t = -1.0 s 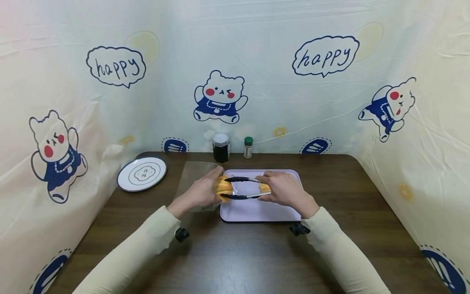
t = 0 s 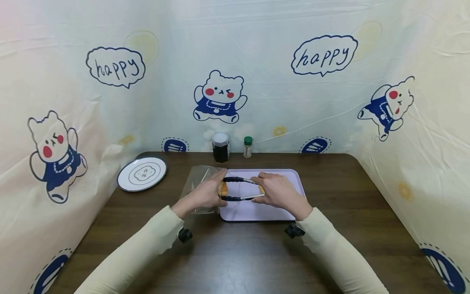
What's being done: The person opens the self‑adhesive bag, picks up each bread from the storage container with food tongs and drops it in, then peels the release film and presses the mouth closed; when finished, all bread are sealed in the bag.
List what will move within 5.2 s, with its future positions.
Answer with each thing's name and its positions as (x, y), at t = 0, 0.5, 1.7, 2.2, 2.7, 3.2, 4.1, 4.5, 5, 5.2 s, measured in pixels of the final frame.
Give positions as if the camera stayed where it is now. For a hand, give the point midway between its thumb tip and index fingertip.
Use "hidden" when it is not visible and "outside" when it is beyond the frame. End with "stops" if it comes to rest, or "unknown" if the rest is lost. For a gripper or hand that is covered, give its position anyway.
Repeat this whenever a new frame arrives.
black-tipped metal food tongs: (248, 189) (247, 190) (276, 180) (290, 182) (295, 186) (295, 186) (278, 187) (265, 192) (260, 190) (258, 190)
golden striped croissant bread: (261, 189) (261, 189) (261, 189) (261, 189) (261, 189) (266, 185) (246, 186) (230, 193) stops
left hand: (220, 187) (219, 187) (211, 188) stops
right hand: (245, 192) (244, 193) (273, 182) (288, 184) (294, 187) (293, 187) (279, 188) (265, 192) (259, 192) (258, 191)

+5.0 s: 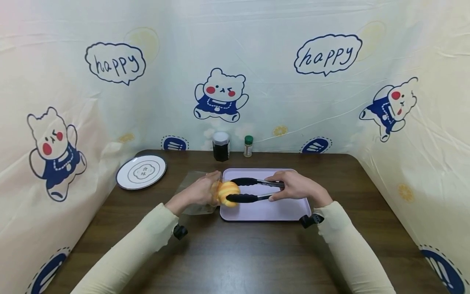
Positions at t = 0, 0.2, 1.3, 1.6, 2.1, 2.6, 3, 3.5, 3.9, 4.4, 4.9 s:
black-tipped metal food tongs: (261, 190) (260, 189) (255, 188) (254, 187) (253, 188) (253, 188) (253, 185) (250, 186) (249, 188) (252, 186) (265, 179)
golden striped croissant bread: (229, 194) (229, 193) (224, 191) (225, 188) (224, 189) (224, 187) (225, 186) (223, 185) stops
right hand: (260, 192) (258, 191) (252, 189) (252, 189) (251, 189) (250, 189) (251, 187) (248, 188) (247, 189) (250, 187) (264, 181)

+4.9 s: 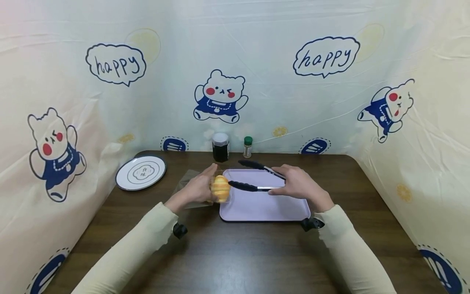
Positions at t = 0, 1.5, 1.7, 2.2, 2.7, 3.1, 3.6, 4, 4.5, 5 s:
black-tipped metal food tongs: (266, 179) (322, 183) (322, 184) (323, 188) (323, 190) stops
clear self-adhesive plastic bag: (202, 189) (203, 189) (203, 189) (203, 189) (203, 188) (206, 183) (210, 179) (213, 179) (217, 179) (230, 175)
golden striped croissant bread: (220, 188) (220, 188) (220, 188) (219, 187) (219, 184) (218, 177) (223, 172) (226, 172) (229, 171) (233, 168)
left hand: (211, 182) (210, 181) (210, 181) (209, 180) (207, 176) (207, 169) (209, 163) unknown
right hand: (264, 181) (319, 190) (319, 193) (319, 198) (320, 185) (308, 176) (284, 175) (256, 181) (231, 189) (240, 174)

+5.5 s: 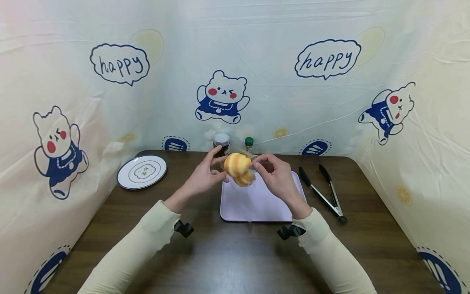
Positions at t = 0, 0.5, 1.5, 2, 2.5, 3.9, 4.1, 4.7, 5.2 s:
clear self-adhesive plastic bag: (239, 176) (245, 173) (254, 169) (253, 169) (254, 168) (242, 170) (240, 168) (233, 169) (233, 168)
golden striped croissant bread: (245, 178) (255, 177) (263, 172) (263, 175) (265, 173) hidden hidden hidden hidden
golden striped croissant bread: (237, 164) (242, 166) (249, 165) (250, 166) (252, 164) (243, 170) (239, 170) (233, 169) (232, 167)
left hand: (218, 159) (219, 166) (226, 174) (228, 175) (229, 172) (218, 154) (213, 150) (207, 145) (205, 143)
right hand: (246, 164) (254, 158) (266, 151) (266, 151) (269, 149) (261, 153) (260, 153) (239, 190) (229, 197)

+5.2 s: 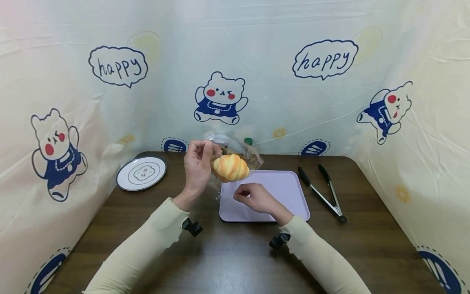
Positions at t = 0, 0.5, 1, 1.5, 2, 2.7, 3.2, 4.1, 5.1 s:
clear self-adhesive plastic bag: (231, 169) (226, 169) (226, 167) (231, 169) (239, 165) (248, 168) (240, 167) (237, 176) (238, 181)
golden striped croissant bread: hidden (221, 175) (225, 173) (230, 178) (235, 175) (250, 178) (232, 181) (230, 190) (232, 195)
golden striped croissant bread: (231, 167) (228, 160) (229, 155) (235, 160) (243, 161) (251, 159) (242, 168) (240, 179) (241, 185)
left hand: (204, 144) (192, 141) (193, 141) (201, 144) (206, 147) (209, 149) (217, 148) (225, 154) (230, 158)
right hand: (228, 198) (242, 193) (242, 190) (247, 155) (254, 152) (264, 147) (257, 156) (230, 153) (229, 154)

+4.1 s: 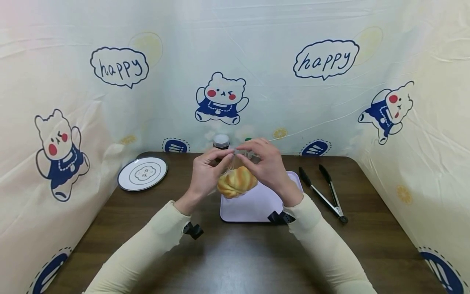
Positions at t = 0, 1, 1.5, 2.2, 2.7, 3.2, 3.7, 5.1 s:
clear self-adhesive plastic bag: (237, 176) (238, 181) (236, 182) (234, 176) (231, 173) (230, 171) (218, 169) (220, 173)
golden striped croissant bread: (231, 190) (232, 195) (227, 195) (225, 188) (222, 186) (225, 183) (210, 182) (210, 187)
golden striped croissant bread: (240, 179) (241, 185) (239, 185) (236, 178) (233, 175) (236, 170) (219, 169) (220, 174)
thin clear release film strip: hidden hidden (243, 160) (269, 143) (288, 152) (294, 153) (318, 178) (325, 197)
left hand: (226, 154) (230, 159) (230, 158) (215, 151) (209, 148) (205, 146) stops
right hand: (230, 154) (229, 155) (237, 151) (280, 138) (305, 141) (318, 147) (326, 155) (322, 184)

